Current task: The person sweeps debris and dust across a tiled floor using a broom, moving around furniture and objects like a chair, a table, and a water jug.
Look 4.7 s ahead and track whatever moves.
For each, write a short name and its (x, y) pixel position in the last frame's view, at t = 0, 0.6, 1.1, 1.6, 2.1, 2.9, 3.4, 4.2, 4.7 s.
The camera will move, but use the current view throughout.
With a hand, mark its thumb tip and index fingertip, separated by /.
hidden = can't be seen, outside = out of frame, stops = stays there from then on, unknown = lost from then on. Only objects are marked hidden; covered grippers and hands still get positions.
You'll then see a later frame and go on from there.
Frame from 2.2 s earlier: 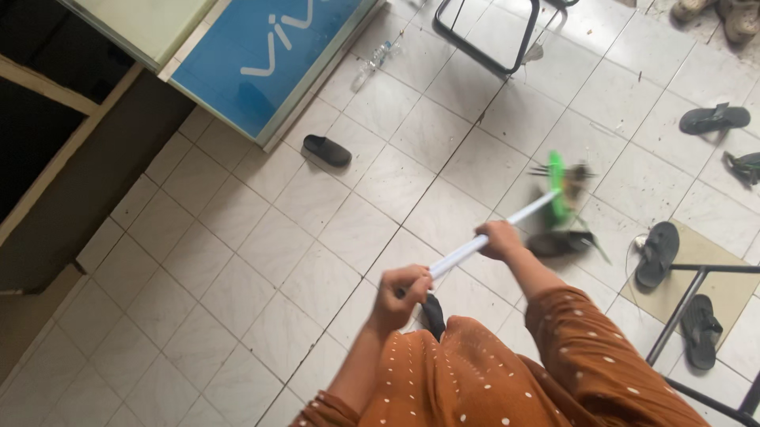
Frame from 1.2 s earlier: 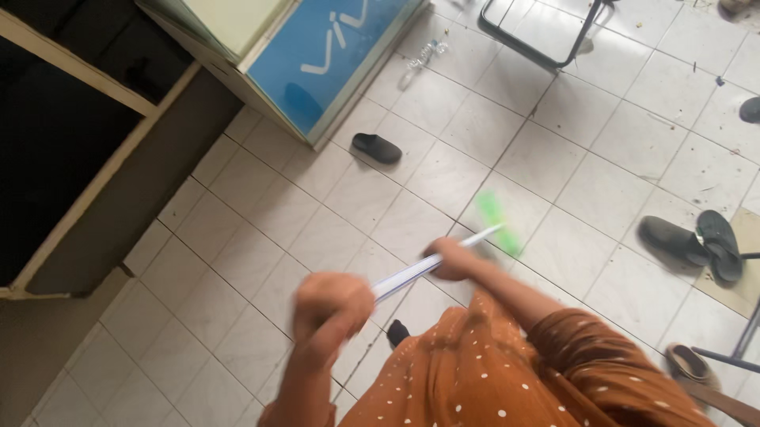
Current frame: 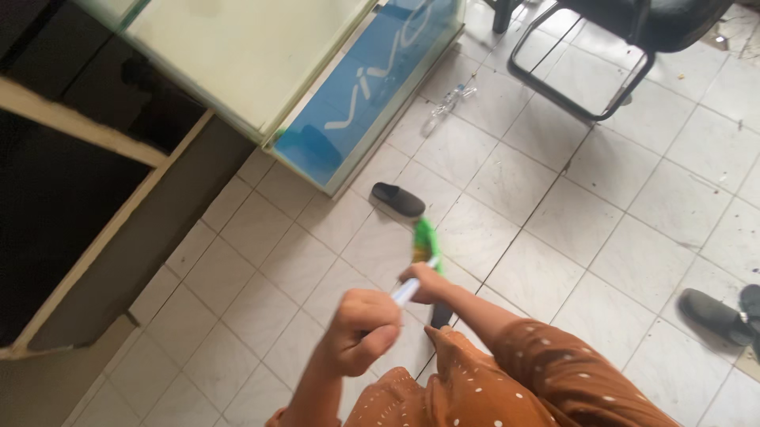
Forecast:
green broom with white handle: (412, 285) (407, 161) (414, 150) (446, 47) outside outside outside (749, 38) (680, 141)
black slip-on clog: (398, 199) (398, 199) (454, 150) (719, 262) stops
empty clear plastic bottle: (444, 109) (444, 109) (444, 109) (444, 109) outside (637, 208) (674, 298) stops
left hand: (391, 334)/(379, 342) (413, 186)/(390, 195) (369, 115)/(361, 129) outside outside outside outside outside outside
right hand: (400, 294)/(407, 289) (386, 175)/(392, 191) (403, 184)/(406, 184) (438, 98)/(447, 103) (459, 48)/(458, 53) (521, 27)/(527, 27) (486, 55)/(488, 55) (662, 84)/(662, 100) (630, 185)/(614, 188)

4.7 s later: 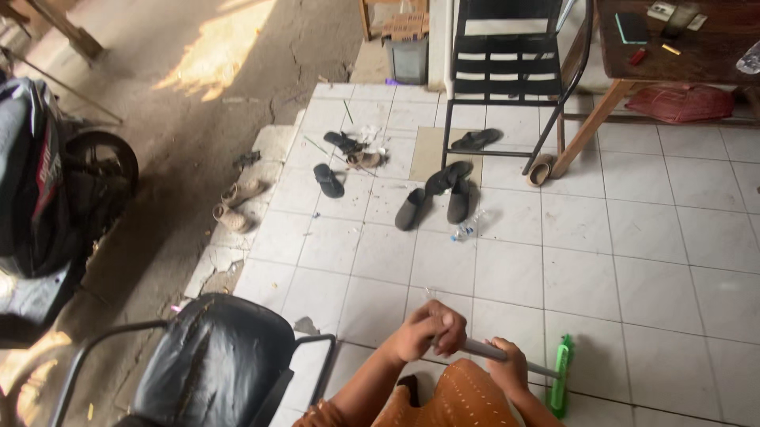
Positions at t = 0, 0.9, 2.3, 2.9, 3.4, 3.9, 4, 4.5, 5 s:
green broom with white handle: (499, 355) outside (466, 139) (562, 85) (594, 88) (592, 61) (607, 65) (549, 79) (505, 92)
black slip-on clog: (458, 202) (458, 202) (458, 98) (401, 181) stops
black slip-on clog: (411, 209) (411, 209) (435, 99) (361, 188) stops
empty clear plastic bottle: (470, 227) (470, 227) (407, 221) (367, 237) stops
small beige clog: (540, 170) (540, 170) (540, 170) (540, 170) (540, 170) (544, 171) (550, 171) (483, 171) (461, 179)
left hand: (455, 317)/(444, 348) (519, 415)/outside (520, 106)/(498, 106) (580, 73)/(558, 67) (642, 47)/(620, 52) outside outside/(619, 5) (605, 14)/(580, 31) (490, 76)/(487, 95)
right hand: (479, 334)/(486, 345) outside (437, 172)/(443, 178) (538, 113)/(546, 117) (558, 125)/(567, 131) (543, 113)/(555, 117) (565, 124)/(574, 125) (508, 130)/(520, 131) (495, 114)/(502, 116)

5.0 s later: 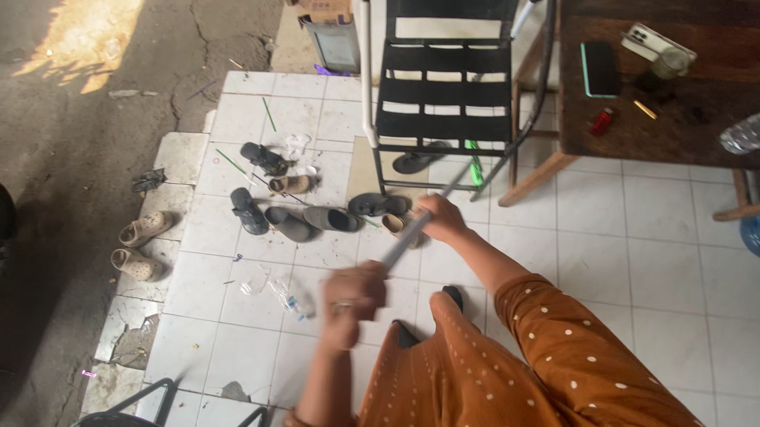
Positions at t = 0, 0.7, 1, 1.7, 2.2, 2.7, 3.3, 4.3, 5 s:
green broom with white handle: (416, 228) (414, 228) (377, 223) (386, 207) (360, 240) (315, 272) (247, 188) (265, 101) (205, 148)
black flip-flop: (420, 158) (420, 158) (403, 166) (251, 124) stops
small beige clog: (398, 225) (398, 225) (398, 225) (398, 225) (398, 225) (385, 230) (303, 201) stops
left hand: (367, 288)/(368, 305) (377, 280)/(373, 294) (363, 281)/(359, 294) (362, 263)/(366, 275) (220, 335)/(243, 344) (221, 311)/(228, 329) (95, 257)/(116, 264) (169, 101)/(185, 113) (62, 134)/(83, 163)
right hand: (416, 215)/(425, 216) (422, 222)/(432, 223) (386, 216)/(394, 215) (399, 209)/(400, 207) (366, 248)/(368, 242) (331, 273)/(335, 271) (276, 185)/(281, 183) (285, 127)/(290, 126) (240, 181)/(250, 179)

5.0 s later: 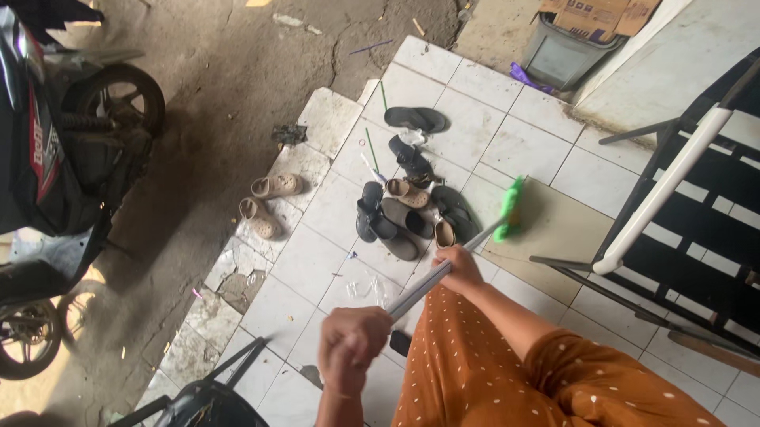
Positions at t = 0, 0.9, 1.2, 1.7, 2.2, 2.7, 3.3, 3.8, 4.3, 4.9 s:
green broom with white handle: (439, 270) (396, 396) (299, 393) (377, 355) (346, 157) (385, 175) (357, 59) (378, 3) (412, 20) (325, 204)
empty clear plastic bottle: hidden hidden (300, 292) (179, 188) stops
black flip-flop: (455, 212) (455, 212) (455, 212) (455, 212) (324, 147) (298, 94) stops
black strapped sandal: (411, 160) (411, 160) (411, 160) (411, 160) (326, 60) (329, 44) stops
small beige clog: (407, 192) (407, 192) (407, 192) (407, 192) (287, 82) (249, 38) stops
small beige clog: (445, 235) (445, 235) (324, 241) (332, 225) (332, 225) (332, 225) (332, 225) (332, 225) (332, 225) (325, 224)
left hand: (354, 343)/(355, 362) outside outside outside (380, 222)/(358, 233) (272, 142)/(270, 165) outside/(232, 21) outside outside (335, 172)/(350, 191)
right hand: (428, 261)/(440, 264) (406, 369)/(411, 370) (313, 349)/(326, 349) (391, 310)/(403, 314) (342, 160)/(347, 163) (394, 193)/(401, 200) (379, 102)/(382, 102) (389, 57)/(401, 57) (417, 73)/(418, 71) (351, 243)/(360, 223)

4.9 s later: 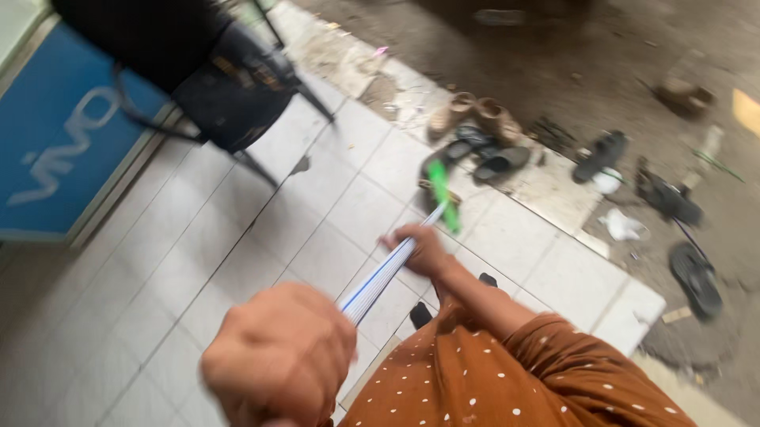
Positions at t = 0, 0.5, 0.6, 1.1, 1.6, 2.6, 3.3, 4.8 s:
green broom with white handle: (401, 253) (385, 232) (404, 211) (221, 299) (288, 194) (110, 132) (38, 207) outside
black slip-on clog: (501, 165) (501, 165) (486, 133) (568, 130) stops
black slip-on clog: (449, 157) (449, 157) (397, 116) (239, 118) (300, 126) hidden hidden (460, 132)
black strapped sandal: (477, 142) (477, 142) (447, 120) (495, 134) stops
small beige clog: (430, 192) (458, 173) (479, 150) (519, 125) stops
left hand: (329, 388)/(321, 387) (312, 274)/(321, 284) (335, 248)/(344, 264) (183, 304)/(170, 331) (177, 235)/(192, 252) outside outside outside
right hand: (386, 243)/(406, 253) (399, 240)/(395, 235) (420, 222)/(416, 217) (256, 318)/(263, 310) (326, 205)/(325, 202) (185, 189)/(187, 185) (111, 229)/(111, 226) (181, 137)/(190, 132)

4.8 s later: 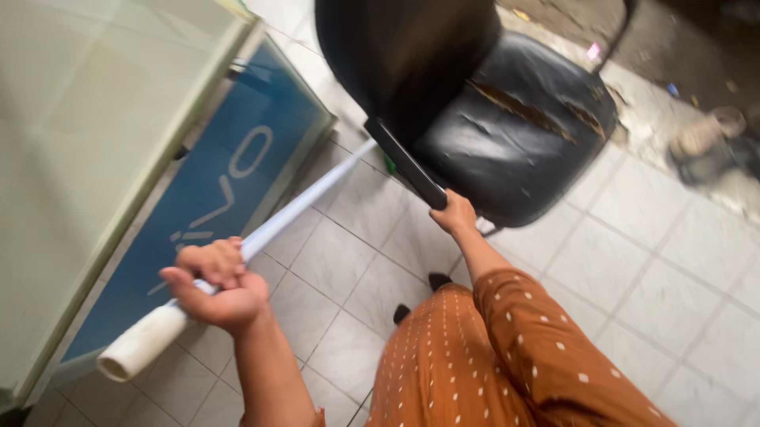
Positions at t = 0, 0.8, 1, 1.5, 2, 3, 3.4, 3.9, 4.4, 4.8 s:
green broom with white handle: (279, 223) (278, 377) outside outside outside (352, 135) (389, 77) outside outside outside
black armchair with torn seat: (475, 101) (470, 245) (478, 291) (525, 354) stops
left hand: (165, 276)/(219, 282) (207, 406)/(236, 389) outside outside outside (168, 109)/(178, 120) (289, 26)/(272, 26) outside outside outside
right hand: (436, 212)/(443, 203) (470, 423)/(475, 405) outside outside (198, 389)/(211, 397) (372, 147)/(379, 163) (405, 102)/(405, 115) (417, 36)/(421, 40) (499, 52)/(504, 53) outside

